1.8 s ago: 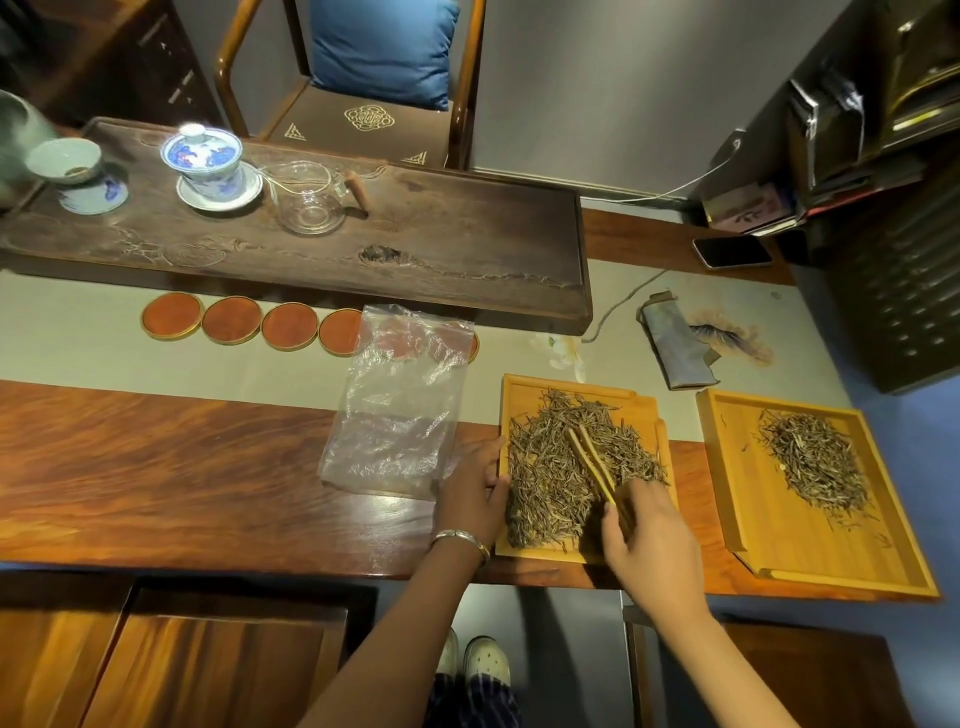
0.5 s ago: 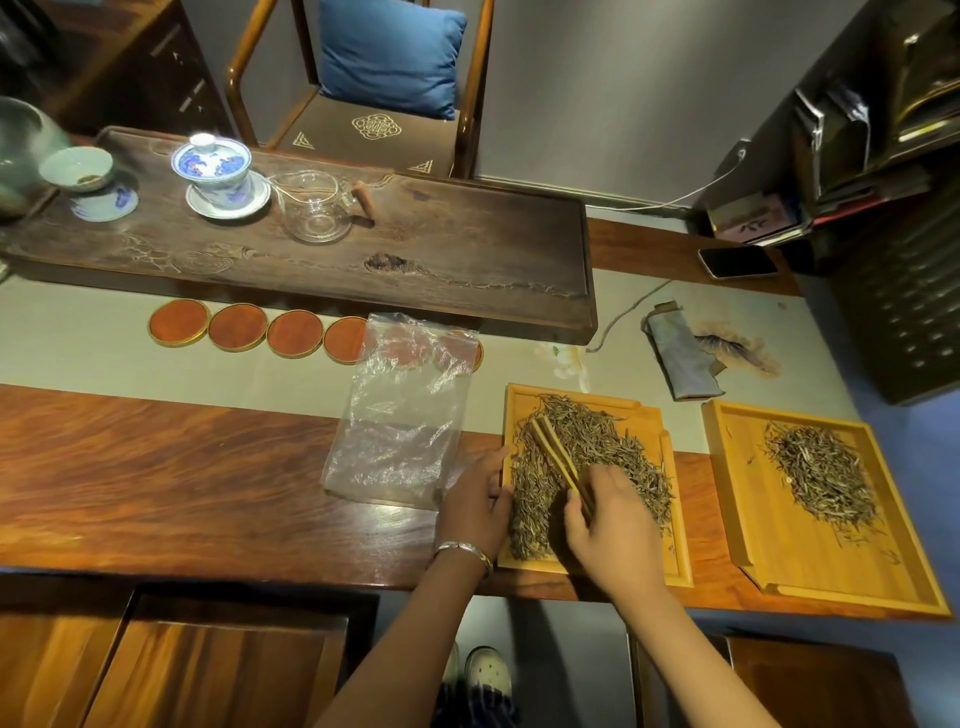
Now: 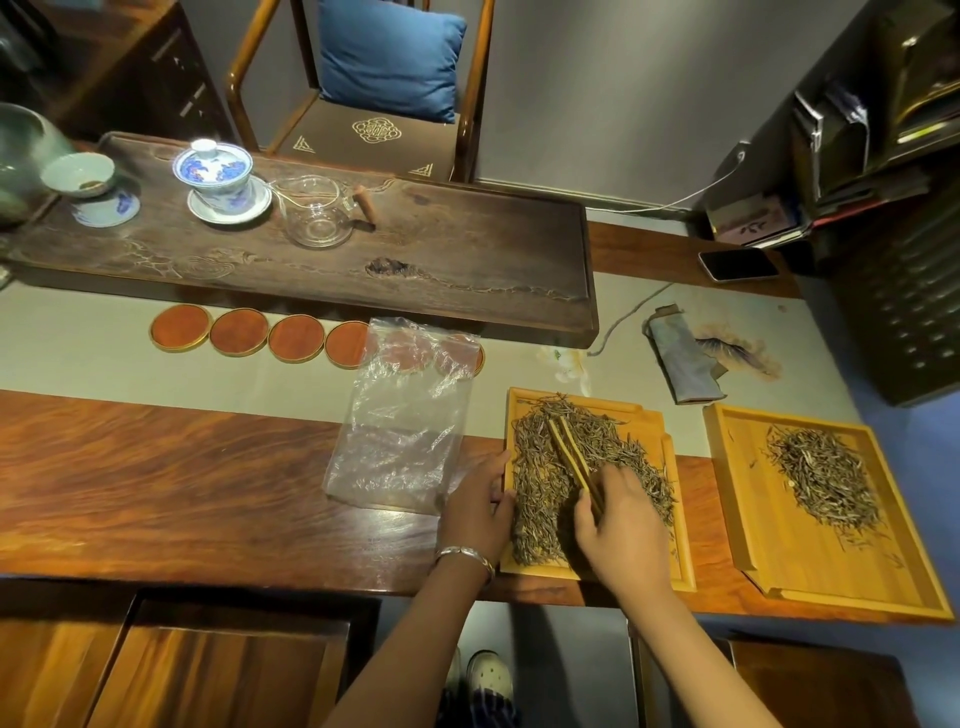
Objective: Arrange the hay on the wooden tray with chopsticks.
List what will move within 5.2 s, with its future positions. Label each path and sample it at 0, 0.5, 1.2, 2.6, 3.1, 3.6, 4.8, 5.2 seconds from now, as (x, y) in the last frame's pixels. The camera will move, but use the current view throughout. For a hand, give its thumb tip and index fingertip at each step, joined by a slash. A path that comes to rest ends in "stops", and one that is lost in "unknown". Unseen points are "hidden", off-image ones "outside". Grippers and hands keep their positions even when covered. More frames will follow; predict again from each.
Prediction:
bamboo chopsticks (tongs): (576, 461) (562, 456) (648, 509) (671, 527) (667, 493) (665, 492) (654, 588) (630, 574)
right hand: (584, 493)/(592, 483) (573, 484)/(580, 475) (657, 556)/(667, 548) (683, 574)/(694, 575) (679, 531)/(689, 531) (680, 531)/(689, 527) (666, 639)/(676, 637) (643, 626)/(651, 621)

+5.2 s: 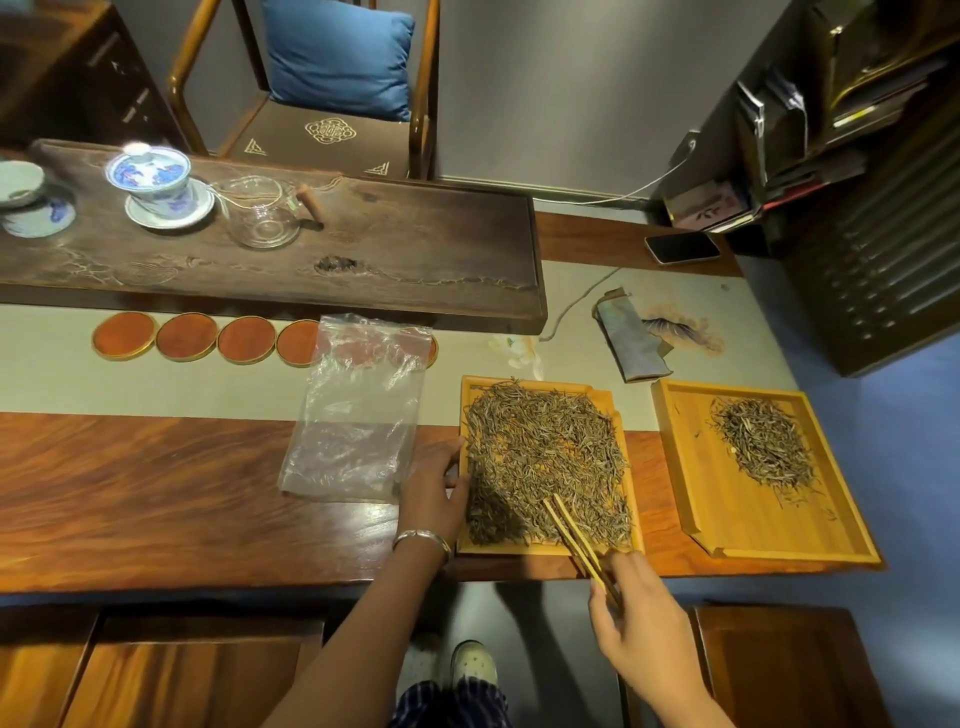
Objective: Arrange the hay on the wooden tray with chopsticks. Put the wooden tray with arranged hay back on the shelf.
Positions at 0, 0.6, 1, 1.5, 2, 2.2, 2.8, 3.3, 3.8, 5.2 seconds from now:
small wooden tray full of hay: (546, 467) (546, 467) (546, 467) (546, 467) (549, 469) (555, 443) (293, 203) hidden hidden hidden
bamboo chopsticks (tongs): (579, 543) (517, 351) (503, 355) (516, 359) (516, 359) (516, 359) (516, 359) hidden hidden hidden
left hand: (462, 470)/(468, 440) (462, 472)/(473, 439) (461, 476)/(466, 436) (464, 471)/(471, 446) (465, 475)/(464, 446) (462, 464)/(453, 429) (78, 256)/(68, 182) unknown
right hand: (592, 590)/(599, 585) (542, 357)/(542, 346) (529, 360)/(525, 348) (667, 485)/(662, 472) (635, 476)/(631, 467) (652, 445)/(642, 434) (474, 166)/(450, 179) outside unknown

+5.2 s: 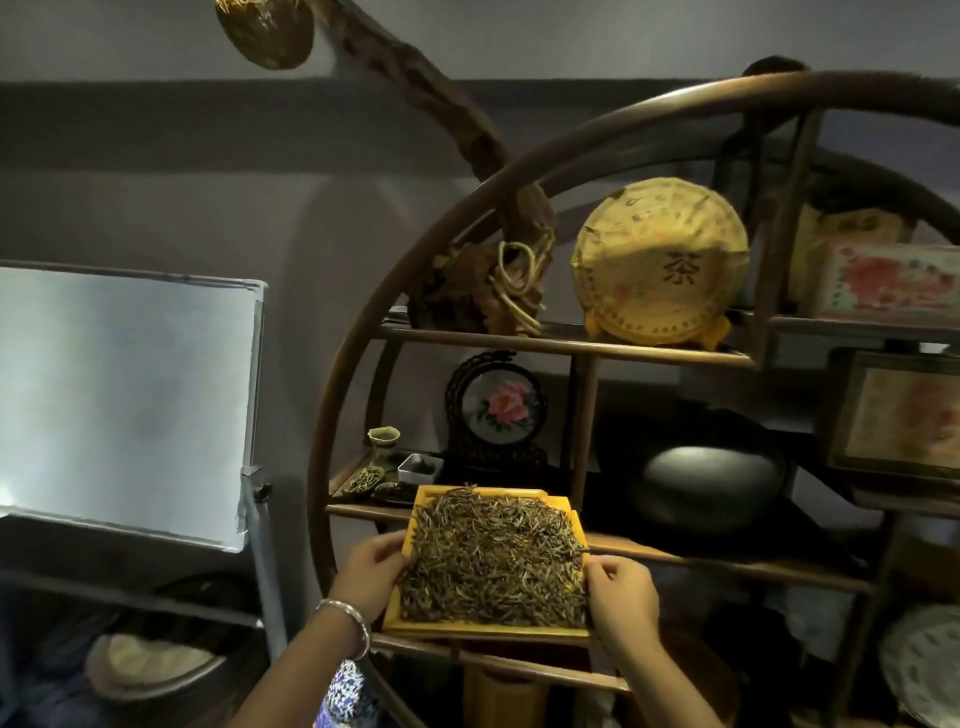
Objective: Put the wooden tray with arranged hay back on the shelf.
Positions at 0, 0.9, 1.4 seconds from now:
small wooden tray full of hay: (492, 561) (493, 512) (489, 519)
left hand: (411, 551)/(425, 534) (442, 507)/(444, 495) (439, 516)/(440, 504)
right hand: (588, 558)/(569, 582) (557, 513)/(553, 520) (552, 522)/(551, 528)

